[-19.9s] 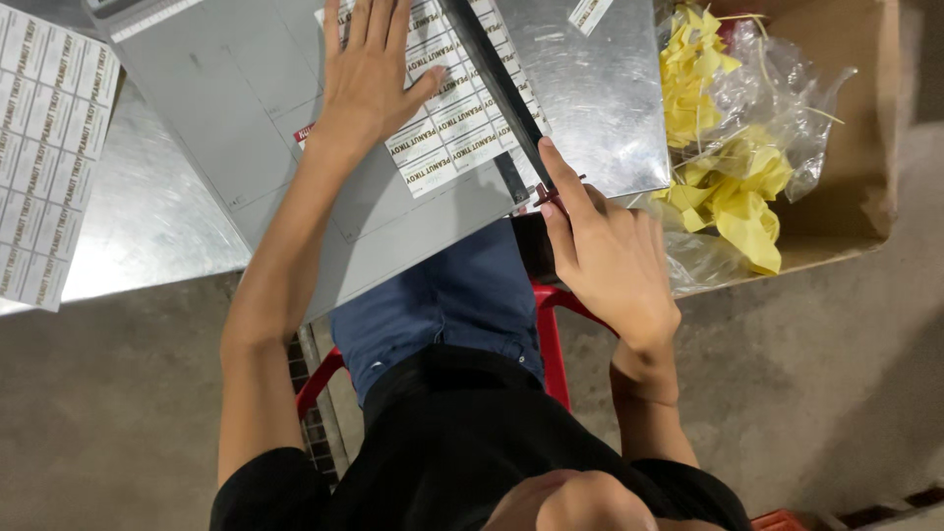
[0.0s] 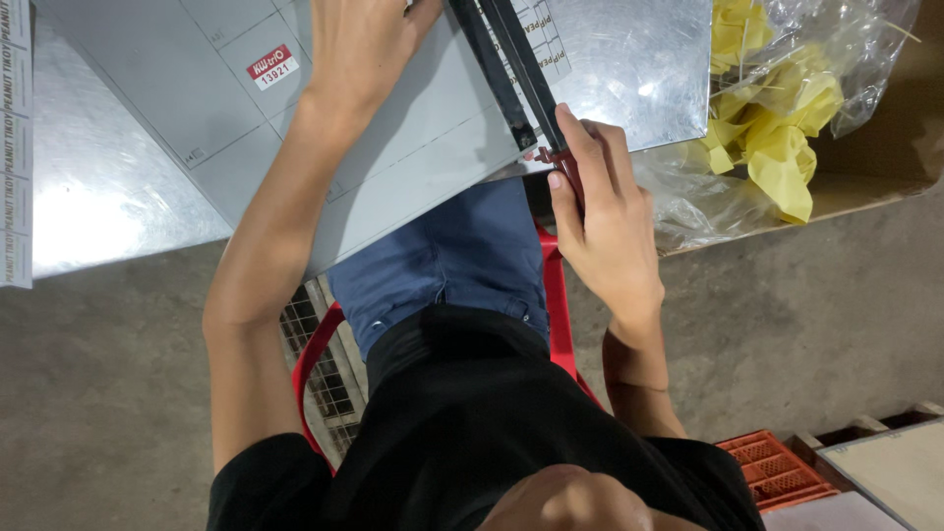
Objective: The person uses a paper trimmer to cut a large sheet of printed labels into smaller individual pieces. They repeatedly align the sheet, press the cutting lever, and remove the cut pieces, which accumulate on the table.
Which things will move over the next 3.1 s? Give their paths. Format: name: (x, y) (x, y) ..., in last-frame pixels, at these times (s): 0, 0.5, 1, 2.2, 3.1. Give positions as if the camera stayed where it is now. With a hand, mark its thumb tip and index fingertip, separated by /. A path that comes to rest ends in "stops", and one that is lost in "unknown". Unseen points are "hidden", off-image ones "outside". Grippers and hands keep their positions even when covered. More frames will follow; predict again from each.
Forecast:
trimmer blade lever with red handle: (546, 118) (546, 122) (546, 122) (541, 111) (547, 94)
right hand: (558, 170)/(562, 107) (595, 39)/(591, 1) unknown

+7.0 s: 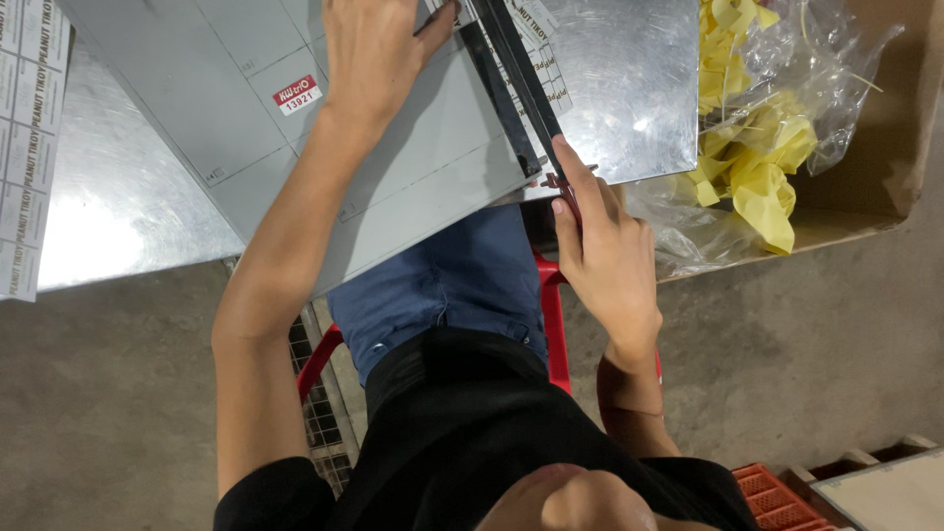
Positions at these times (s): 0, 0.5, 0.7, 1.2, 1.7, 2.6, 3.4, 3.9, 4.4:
trimmer blade lever with red handle: (549, 137) (543, 138) (554, 139) (577, 123) stops
sheet of printed labels: (543, 68) (543, 68) (543, 68) (543, 68) (564, 51) (590, 30) (628, 4) outside (379, 227)
right hand: (560, 201)/(564, 138) (552, 201)/(558, 140) (574, 213)/(586, 140) (516, 32)/outside unknown

